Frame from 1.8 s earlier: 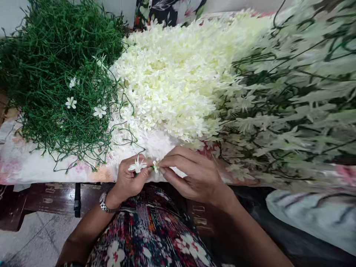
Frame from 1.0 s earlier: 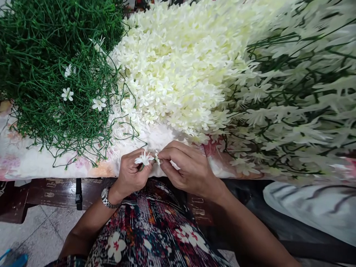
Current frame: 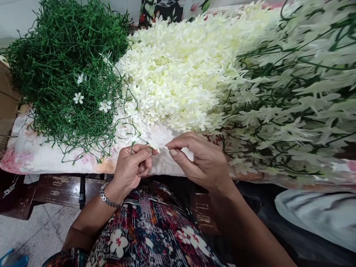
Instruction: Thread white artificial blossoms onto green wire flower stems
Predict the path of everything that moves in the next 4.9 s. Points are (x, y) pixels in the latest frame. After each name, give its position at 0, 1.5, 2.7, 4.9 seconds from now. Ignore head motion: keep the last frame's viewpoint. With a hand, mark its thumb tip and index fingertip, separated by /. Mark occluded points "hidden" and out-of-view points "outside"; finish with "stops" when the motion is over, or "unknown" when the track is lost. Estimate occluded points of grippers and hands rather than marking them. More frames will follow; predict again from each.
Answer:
green wire stem with white blossom: (146, 153) (149, 161) (165, 166) hidden
white artificial blossom: hidden (161, 156) (172, 165) hidden
left hand: (153, 149)/(155, 154) (154, 159)/(160, 160) (159, 170)/(169, 165) (138, 156)/(145, 151)
right hand: (173, 152)/(167, 149) (166, 156)/(165, 161) (175, 163)/(173, 166) unknown

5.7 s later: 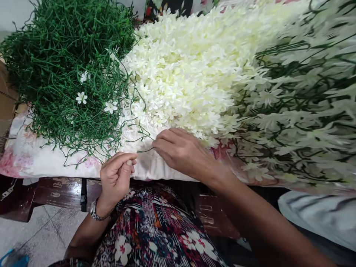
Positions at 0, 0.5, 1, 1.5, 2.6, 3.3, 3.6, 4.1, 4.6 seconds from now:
green wire stem: (147, 151) (180, 146) (160, 158) (138, 151) (119, 162) (124, 161) (132, 167) (130, 163) (129, 158)
white artificial blossom: hidden hidden hidden hidden (136, 158) (139, 157) (144, 159) (146, 159) (148, 158)
left hand: (131, 162)/(138, 157) (157, 165)/(163, 157) (169, 158)/(178, 160) (150, 150)/(153, 153) (129, 158)/(129, 159) (134, 158)/(133, 159) (139, 163)/(142, 163) (140, 162)/(141, 162) (145, 157)/(142, 157)
right hand: (160, 144)/(157, 149) (190, 146)/(189, 145) (162, 166)/(155, 166) (214, 141)/(213, 142) (149, 145)/(146, 148) (153, 162)/(150, 165) (155, 162)/(152, 166) (155, 160)/(152, 160) (156, 160)/(153, 162)

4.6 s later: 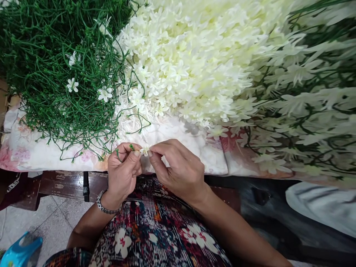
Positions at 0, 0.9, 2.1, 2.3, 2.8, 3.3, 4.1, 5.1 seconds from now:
green wire stem: (125, 151) (135, 157) (139, 159) (144, 163) (148, 165) (150, 168) (151, 166) (148, 165)
white artificial blossom: (145, 151) (148, 155) (163, 159) (166, 160) (162, 163) (161, 163) (161, 161) (156, 159)
left hand: (142, 150)/(139, 150) (143, 157)/(142, 152) (147, 159)/(153, 156) (148, 161)/(158, 157) (147, 165)/(158, 159) (147, 165)/(157, 162) (150, 162)/(158, 165) (147, 161)/(155, 162)
right hand: (154, 153)/(150, 154) (155, 157)/(155, 158) (165, 159)/(166, 161) (170, 162)/(170, 163) (167, 166)/(164, 166) (167, 165)/(163, 164) (166, 163)/(163, 163) (160, 161)/(156, 161)

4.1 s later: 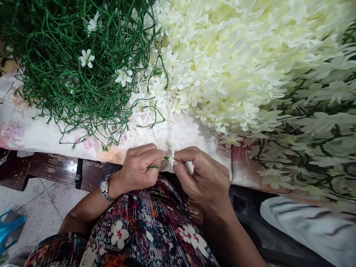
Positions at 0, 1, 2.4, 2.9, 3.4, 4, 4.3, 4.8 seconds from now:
green wire stem: (160, 162) (156, 161) (157, 156) (156, 156) (158, 160) (175, 172) (153, 163) (149, 159)
white artificial blossom: (172, 159) (166, 156) (170, 153) (168, 154) (175, 170) (182, 198) (147, 196) (139, 191)
left hand: (159, 159)/(167, 162) (155, 157)/(165, 159) (162, 154)/(168, 159) (160, 153)/(167, 159) (160, 152)/(172, 144) (170, 170)/(189, 166) (159, 153)/(167, 154) (169, 157)/(169, 154)
right hand: (175, 161)/(174, 161) (169, 159)/(167, 158) (177, 156)/(171, 158) (175, 156)/(169, 157) (188, 174)/(184, 170) (183, 172)/(181, 172) (196, 158)/(195, 158) (242, 139)/(237, 137)

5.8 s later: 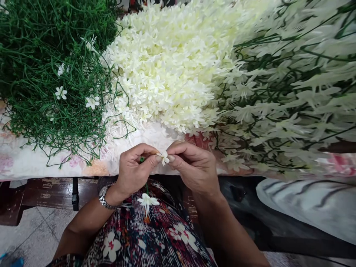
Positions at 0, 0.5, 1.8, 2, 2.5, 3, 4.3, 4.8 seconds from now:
green wire stem: (145, 174) (139, 169) (118, 164) (124, 168) (135, 179) (136, 177) (135, 176) (137, 178)
white artificial blossom: (148, 200) (144, 196) (116, 196) (126, 202) (135, 214) (134, 214) (140, 206) (140, 211)
white artificial blossom: (164, 158) (157, 154) (141, 152) (148, 155) (157, 163) (165, 164) (147, 159) (152, 161)
left hand: (164, 156)/(161, 158) (155, 154)/(155, 158) (139, 152)/(135, 156) (141, 155)/(140, 159) (150, 168)/(154, 167) (151, 167)/(156, 169) (147, 162)/(146, 166) (151, 165)/(152, 167)
right hand: (166, 157)/(166, 157) (162, 157)/(162, 158) (188, 248)/(171, 245) (164, 170)/(161, 153) (159, 164)/(160, 164) (167, 157)/(164, 163) (151, 166)/(150, 161) (155, 165)/(154, 166)

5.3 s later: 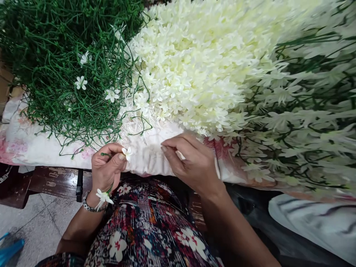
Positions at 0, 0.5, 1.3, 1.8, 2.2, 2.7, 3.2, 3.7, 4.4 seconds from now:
green wire stem: (107, 167) (104, 164) (121, 168) (129, 166) (130, 166) (134, 168) (136, 169) (133, 170) (132, 174)
white artificial blossom: (104, 197) (97, 193) (112, 195) (129, 197) (131, 197) (137, 200) (138, 199) (137, 200) (137, 203)
white artificial blossom: (127, 153) (125, 155) (144, 159) (149, 155) (151, 154) (152, 156) (153, 155) (151, 158) (150, 161)
left hand: (128, 155)/(127, 153) (123, 155)/(124, 154) (144, 159)/(143, 158) (148, 155)/(147, 153) (149, 154)/(149, 153) (150, 156)/(153, 155) (150, 155)/(154, 155) (149, 155)/(150, 157) (147, 160)/(150, 162)
right hand: (165, 151)/(161, 150) (152, 139)/(153, 142) (159, 167)/(162, 166) (164, 136)/(159, 137) (159, 163)/(155, 159) (159, 162)/(154, 160) (161, 159)/(155, 160) (162, 160)/(156, 162) (160, 165)/(157, 166)

